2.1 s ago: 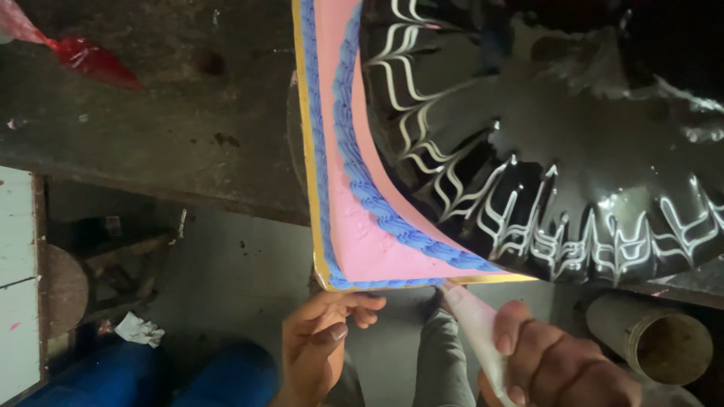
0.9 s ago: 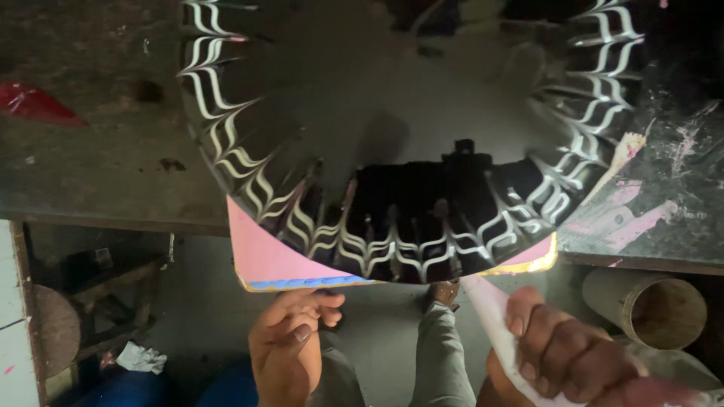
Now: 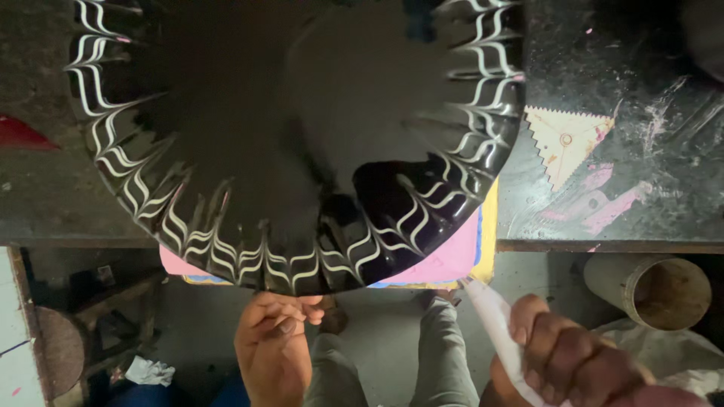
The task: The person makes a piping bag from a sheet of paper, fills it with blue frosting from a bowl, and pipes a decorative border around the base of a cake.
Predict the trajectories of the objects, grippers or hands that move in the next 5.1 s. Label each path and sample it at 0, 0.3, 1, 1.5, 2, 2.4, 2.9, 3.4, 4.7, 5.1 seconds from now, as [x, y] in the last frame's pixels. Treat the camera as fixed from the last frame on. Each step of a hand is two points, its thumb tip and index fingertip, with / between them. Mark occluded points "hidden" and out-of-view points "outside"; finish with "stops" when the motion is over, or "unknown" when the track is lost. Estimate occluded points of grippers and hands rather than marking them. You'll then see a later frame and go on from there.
white piping bag: [501, 330] [516, 337] outside outside outside hidden outside outside outside outside
two-tier pink and chocolate cake on board: [311, 136] [312, 142] [352, 206] stops
left hand: [286, 321]/[289, 308] [283, 324]/[288, 308] outside outside outside outside outside outside outside outside
right hand: [666, 388]/[574, 403] [696, 398]/[593, 402] outside outside outside unknown

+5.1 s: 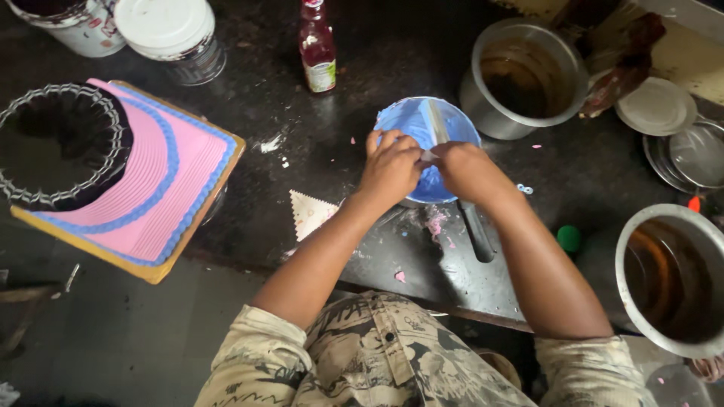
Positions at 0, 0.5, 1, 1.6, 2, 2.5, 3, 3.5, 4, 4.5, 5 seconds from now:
white piping bag: [430, 157] [434, 160] [426, 155] [427, 152] [410, 147] [399, 198] [388, 212] [395, 212] [441, 273] [418, 318] hidden
left hand: [421, 165]/[419, 157] [426, 169]/[423, 161] [419, 162]/[414, 157] [425, 167]/[422, 166] [399, 177]/[386, 162] [392, 191]/[395, 187] [379, 209]/[377, 206] [373, 208]/[374, 210] [349, 192]/[341, 173] [401, 273]/[410, 249] [380, 325]/[385, 301]
right hand: [445, 165]/[434, 155] [439, 167]/[430, 157] [438, 160]/[435, 153] [436, 158]/[430, 151] [414, 146]/[407, 137] [401, 195]/[396, 186] [384, 220]/[384, 209] [395, 215]/[396, 211] [438, 269]/[436, 261] [423, 320]/[426, 314] outside

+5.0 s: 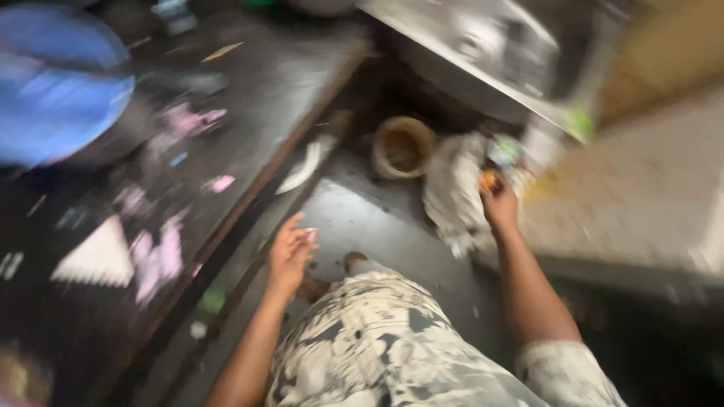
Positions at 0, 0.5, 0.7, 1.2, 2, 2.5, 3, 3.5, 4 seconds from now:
left hand: [309, 236]/[298, 215] [119, 389]/[136, 357] outside outside outside outside outside outside outside
right hand: [481, 189]/[489, 175] [280, 270]/[259, 247] [126, 325]/[123, 311] [43, 264]/[50, 265] [81, 227]/[91, 222] [100, 283]/[109, 268] [40, 244]/[55, 232] [106, 237]/[134, 210] outside

